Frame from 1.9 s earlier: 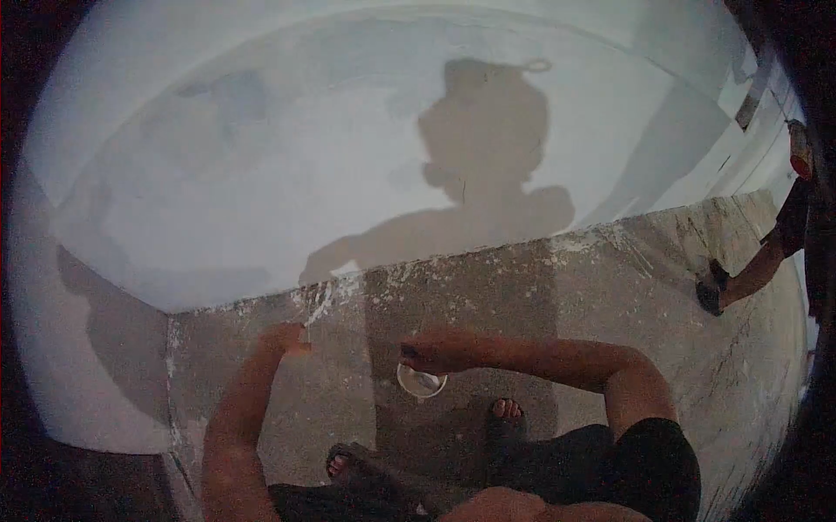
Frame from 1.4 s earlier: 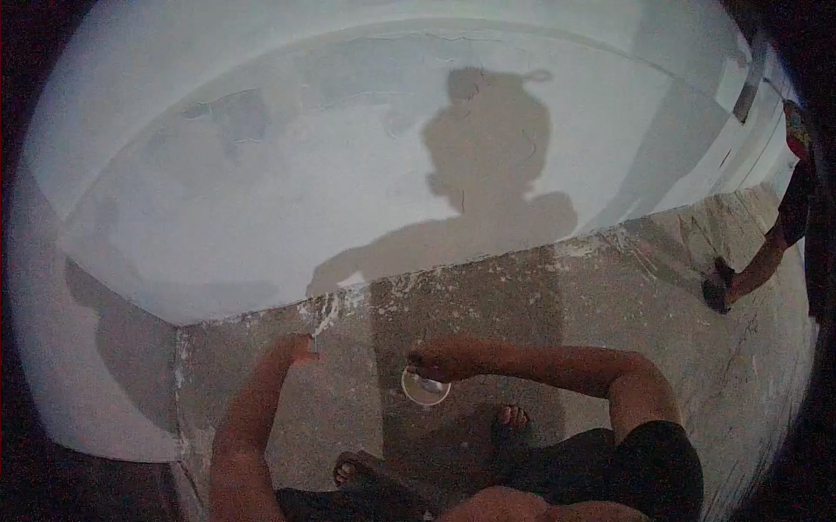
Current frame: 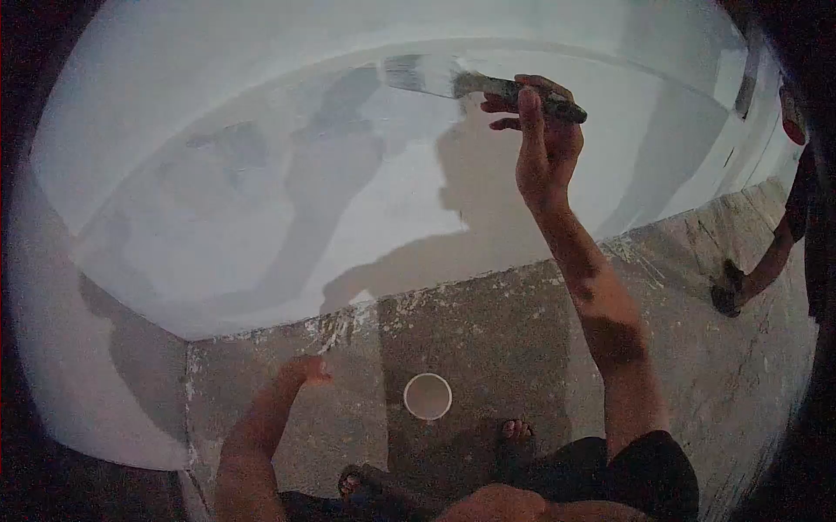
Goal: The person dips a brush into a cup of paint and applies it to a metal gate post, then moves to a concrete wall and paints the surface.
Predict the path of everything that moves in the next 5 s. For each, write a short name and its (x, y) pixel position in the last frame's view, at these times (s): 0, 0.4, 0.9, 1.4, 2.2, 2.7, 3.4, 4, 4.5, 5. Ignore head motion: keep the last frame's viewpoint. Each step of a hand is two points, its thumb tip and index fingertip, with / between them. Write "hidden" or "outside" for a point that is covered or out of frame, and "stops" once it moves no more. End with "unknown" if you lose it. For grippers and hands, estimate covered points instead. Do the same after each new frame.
paintbrush with dark handle: (481, 85) (526, 93) (495, 98) (548, 106) (529, 120) (462, 144) (539, 140) (530, 146) (429, 181) (553, 153)
right hand: (534, 95)/(523, 78) (574, 108)/(566, 94) (550, 114)/(542, 94) (593, 123)/(584, 110) (565, 134)/(559, 121) (508, 153)/(501, 137) (582, 158)/(574, 142) (564, 163)/(558, 148) (459, 189)/(454, 175) (585, 167)/(580, 154)

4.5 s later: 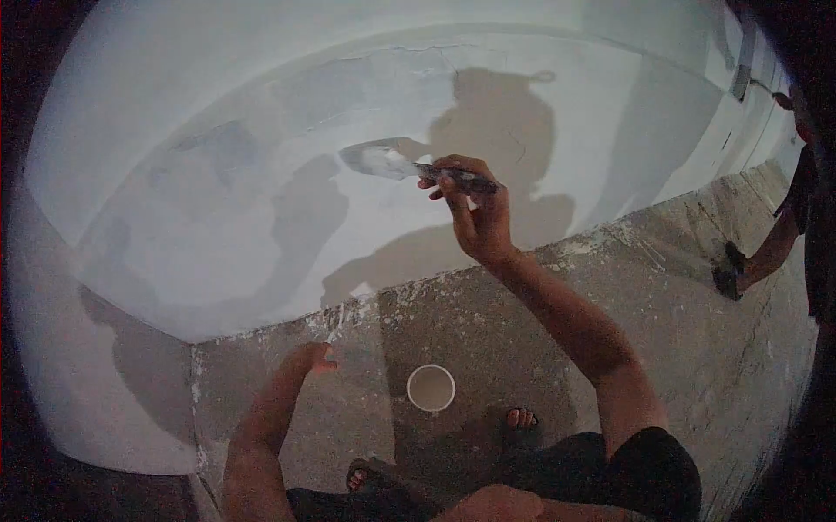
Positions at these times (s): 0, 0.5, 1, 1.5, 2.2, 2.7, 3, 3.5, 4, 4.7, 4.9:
paintbrush with dark handle: (418, 170) (545, 135) (445, 156) (539, 112) (469, 174) (536, 110) (447, 201) (573, 88) (390, 184) (412, 137) (328, 146)
right hand: (450, 177)/(443, 162) (578, 149)/(574, 135) (471, 169)/(468, 154) (560, 156)/(561, 142) (493, 201)/(486, 185) (544, 160)/(538, 147) (465, 225)/(452, 212) (595, 112)/(588, 94) (414, 216)/(396, 196) (443, 155)/(434, 138) (353, 153)/(348, 139)

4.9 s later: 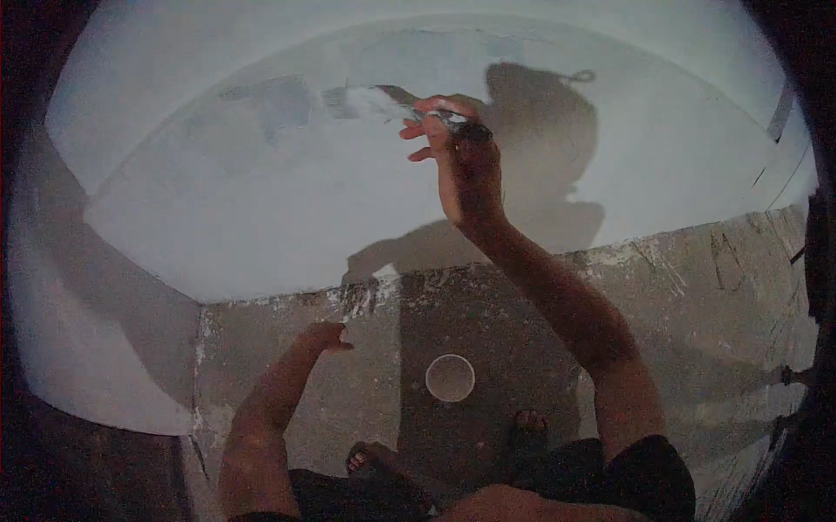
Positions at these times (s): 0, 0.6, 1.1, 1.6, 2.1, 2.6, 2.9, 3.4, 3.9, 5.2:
paintbrush with dark handle: (410, 112) (373, 107) (384, 62) (429, 58) (509, 140) (521, 182) (509, 175) (614, 170) (494, 195) (474, 368)
left hand: (352, 349)/(341, 331) (351, 343)/(343, 323) (325, 332)/(312, 316) (318, 332)/(305, 317) (320, 332)/(306, 314) (327, 337)/(314, 319) (327, 337)/(315, 317) (335, 340)/(324, 320) (341, 339)/(330, 320) (466, 406)/(455, 368)
right hand: (439, 123)/(430, 110) (400, 118)/(393, 101) (424, 72)/(418, 55) (474, 79)/(460, 61) (537, 164)/(535, 147) (547, 207)/(545, 192) (550, 200)/(544, 181) (617, 209)/(618, 190) (509, 223)/(508, 211) (473, 374)/(470, 360)

